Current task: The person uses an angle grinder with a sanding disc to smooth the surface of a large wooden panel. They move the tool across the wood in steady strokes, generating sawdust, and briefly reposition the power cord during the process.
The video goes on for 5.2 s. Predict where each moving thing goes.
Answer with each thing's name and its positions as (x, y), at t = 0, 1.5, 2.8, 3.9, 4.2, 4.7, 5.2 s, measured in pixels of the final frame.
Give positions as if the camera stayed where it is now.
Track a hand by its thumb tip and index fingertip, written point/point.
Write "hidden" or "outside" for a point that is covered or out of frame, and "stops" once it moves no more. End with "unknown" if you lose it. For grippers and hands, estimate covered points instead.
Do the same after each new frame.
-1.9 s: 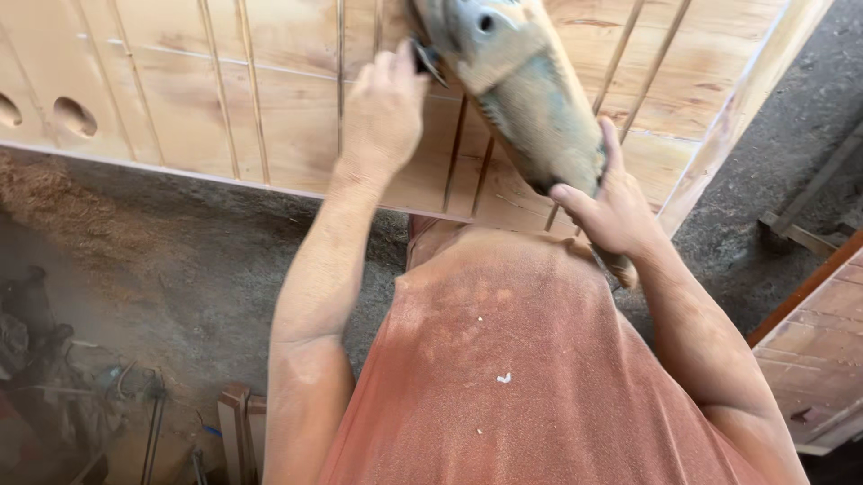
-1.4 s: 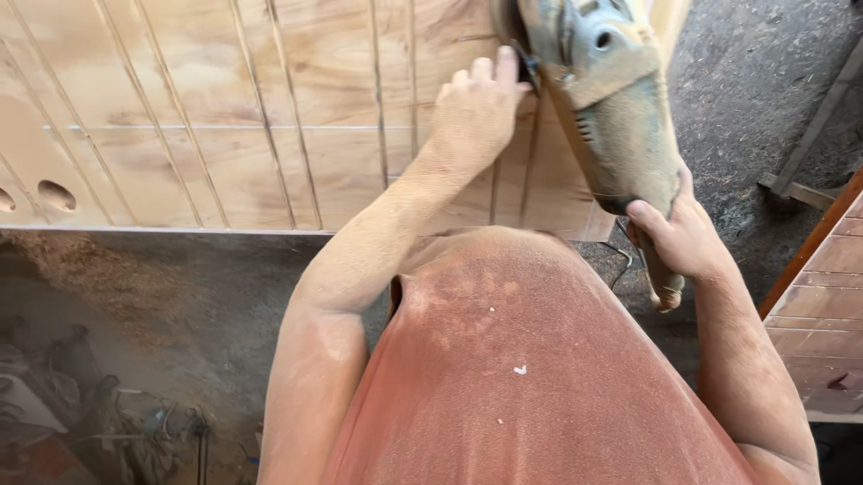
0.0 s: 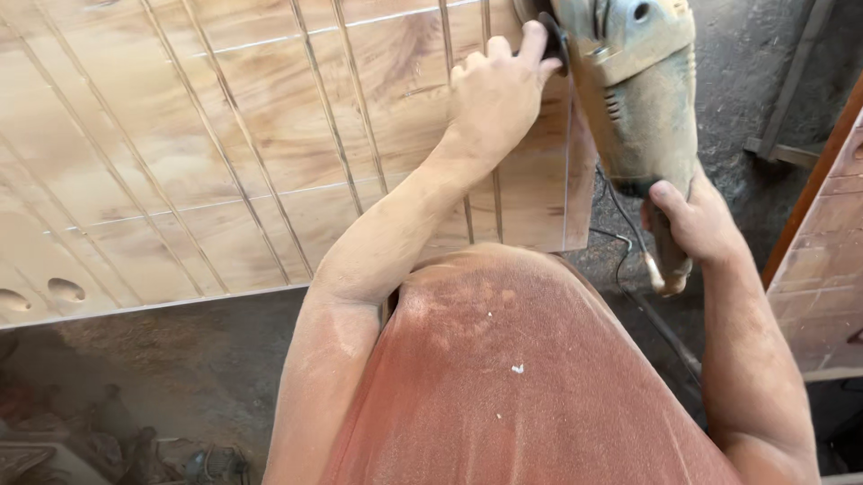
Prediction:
dusty corded angle grinder: (639, 88) outside outside outside outside (385, 85) (502, 44)
left hand: (555, 66)/(530, 27) outside unknown
right hand: (656, 193)/(657, 168) (555, 71)/outside (445, 45)/outside (692, 20)/outside (690, 120)/(688, 96) (466, 181)/(504, 95) (543, 145)/(605, 66)

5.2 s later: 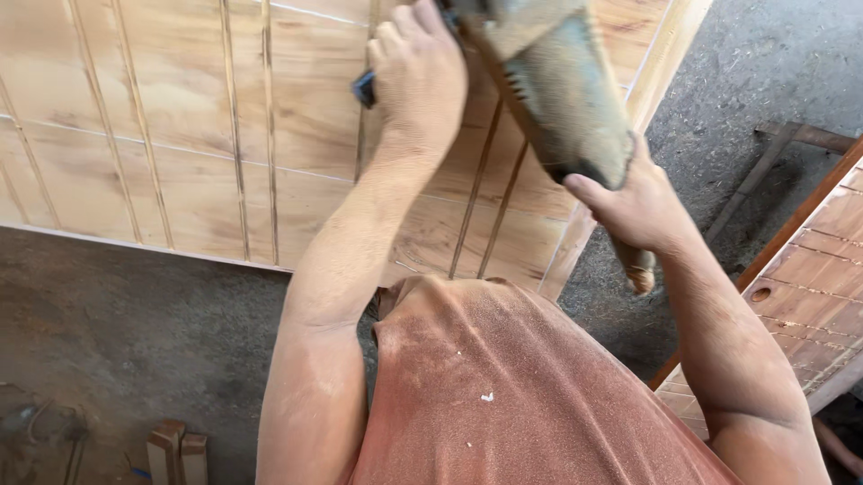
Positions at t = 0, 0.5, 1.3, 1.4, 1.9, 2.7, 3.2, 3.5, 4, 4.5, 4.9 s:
dusty corded angle grinder: (553, 78) (689, 73) (560, 192) (564, 170) (663, 155) (614, 149) (623, 168) (655, 97) (454, 39) (692, 94) (744, 95)
left hand: (423, 34)/(413, 23) (576, 18)/(568, 13) (475, 180)/(470, 163) (473, 174)/(467, 153) (566, 129)/(554, 121) (518, 115)/(514, 112) (531, 142)/(526, 140) (556, 63)/(548, 22) (342, 2)/outside (596, 44)/(561, 44) (675, 48)/(642, 41)
right hand: (568, 180)/(633, 124) (676, 185)/(710, 152) (598, 292)/(645, 232) (602, 282)/(647, 221) (666, 252)/(699, 212) (623, 255)/(653, 226) (630, 272)/(650, 241) (646, 204)/(683, 162) (499, 155)/(558, 76) (700, 185)/(737, 140) (737, 196)/(742, 172)

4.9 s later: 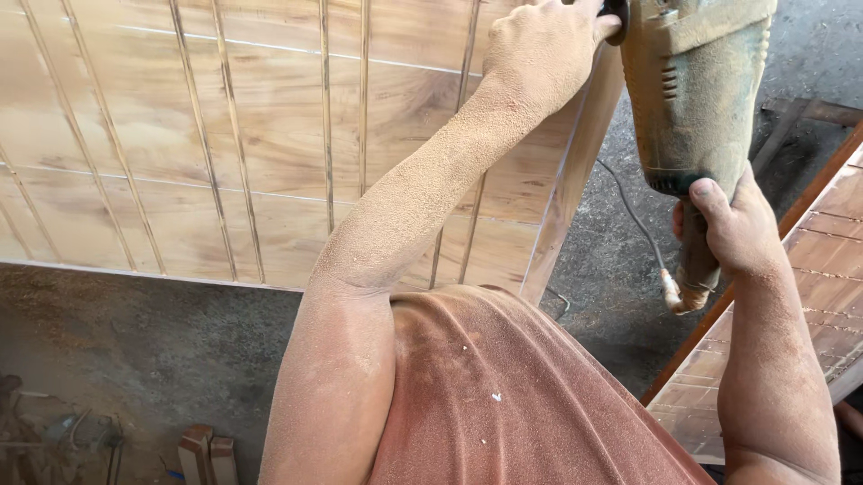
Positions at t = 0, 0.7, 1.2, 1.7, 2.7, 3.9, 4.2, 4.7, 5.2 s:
dusty corded angle grinder: (693, 67) (511, 23) (706, 59) (616, 88) (691, 102) (569, 110) (528, 133) (597, 159) (668, 63)
left hand: (613, 18)/(582, 13) outside (609, 9)/(574, 4) (526, 51)/(500, 11) (586, 76)/(557, 41) (480, 79)/(462, 39) (441, 128)/(422, 85) (521, 150)/(496, 106) (597, 8)/outside
right hand: (695, 179)/(703, 153) (543, 99)/(595, 32) (720, 159)/(737, 135) (623, 203)/(637, 177) (701, 201)/(717, 173) (572, 238)/(611, 190) (562, 246)/(605, 184) (613, 260)/(625, 226) (665, 178)/(657, 174)

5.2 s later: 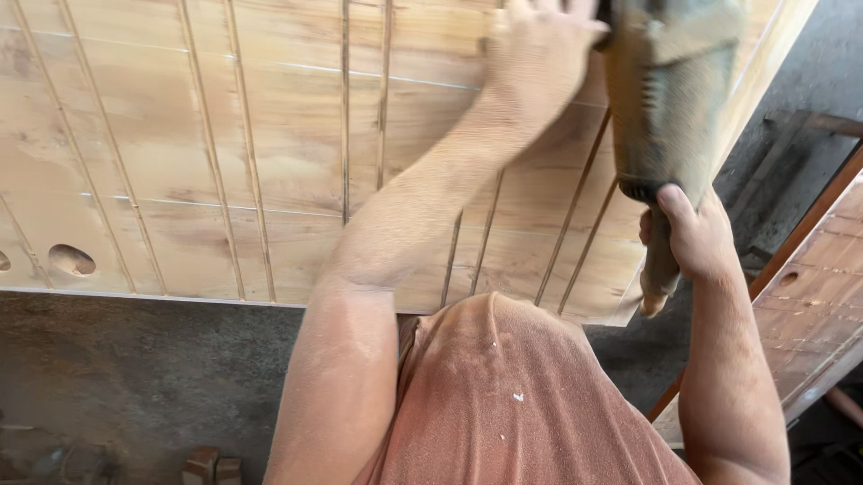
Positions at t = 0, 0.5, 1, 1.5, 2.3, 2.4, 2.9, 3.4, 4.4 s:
dusty corded angle grinder: (667, 78) (581, 80) (437, 55) (641, 108) (730, 176) (724, 198) (494, 204) (637, 239) (668, 264)
left hand: (598, 25)/(566, 6) (505, 34)/(486, 11) (334, 20)/outside (557, 61)/(536, 28) (696, 120)/(676, 108) (695, 147)/(671, 123) (444, 199)/(434, 166) (586, 210)/(581, 172) (637, 232)/(631, 195)
right hand: (665, 190)/(658, 186) (588, 185)/(587, 185) (478, 162)/(525, 123) (637, 203)/(640, 207) (704, 260)/(683, 260) (688, 283)/(666, 282) (533, 313)/(567, 259) (625, 333)/(656, 294) (638, 351)/(649, 325)

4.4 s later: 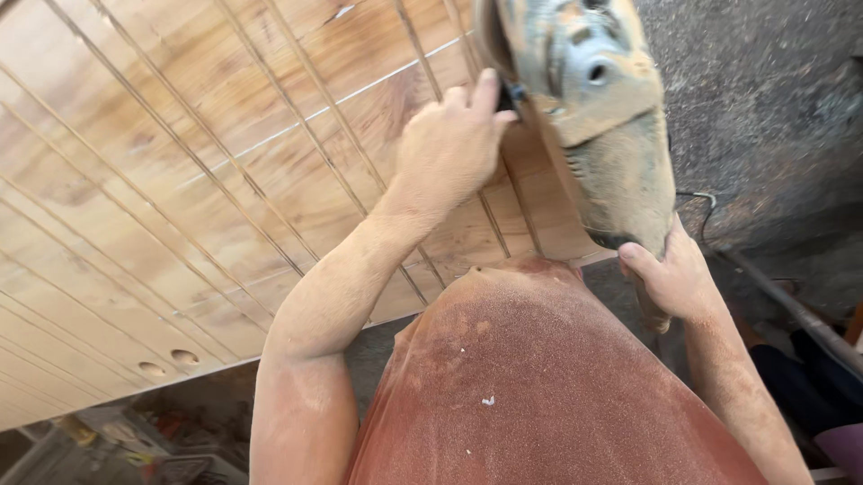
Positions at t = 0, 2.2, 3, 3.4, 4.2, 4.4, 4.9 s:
dusty corded angle grinder: (604, 128) (631, 53) (639, 4) (434, 55) (643, 36) (661, 28) (450, 68)
left hand: (510, 121)/(482, 77) (529, 37)/outside unknown
right hand: (625, 249)/(647, 205) (657, 167)/(660, 167) (634, 143)/(654, 117) (478, 158)/(538, 86) (669, 151)/(695, 103) (678, 144)/(691, 108) (498, 175)/(523, 119)

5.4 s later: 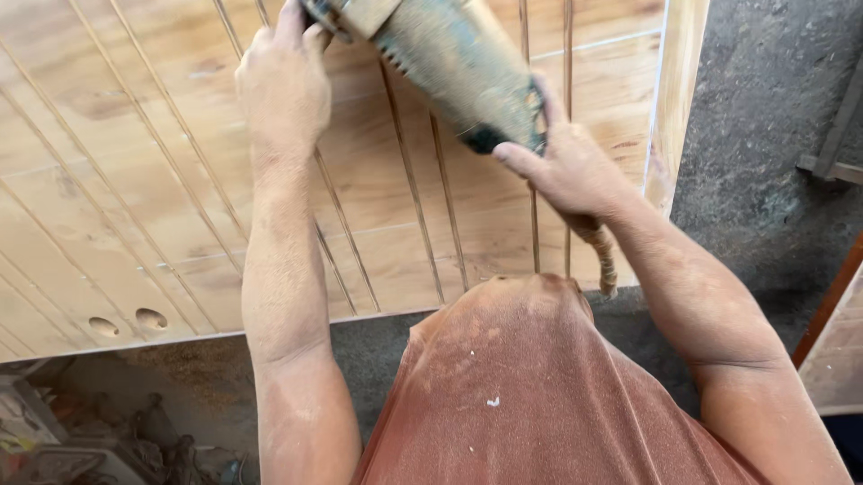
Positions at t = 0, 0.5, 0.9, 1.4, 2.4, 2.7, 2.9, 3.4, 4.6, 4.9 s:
dusty corded angle grinder: (434, 51) (627, 49) (756, 54) (604, 30) (703, 70) (720, 159) (697, 205) (752, 118) (615, 3) (622, 50)
left hand: (319, 33)/(297, 6) outside/(489, 2) (672, 6)/(650, 6) (485, 11)/outside (589, 8)/(583, 1) (647, 116)/(638, 90) (630, 174)/(625, 149) (673, 53)/(668, 45) outside (527, 31)/(525, 8)
right hand: (504, 155)/(545, 76) (657, 153)/(685, 94) (745, 171)/(751, 141) (616, 158)/(638, 117) (696, 179)/(726, 124) (693, 280)/(707, 244) (671, 316)/(689, 277) (710, 244)/(720, 223) (638, 143)/(658, 108) (650, 198)/(675, 154)

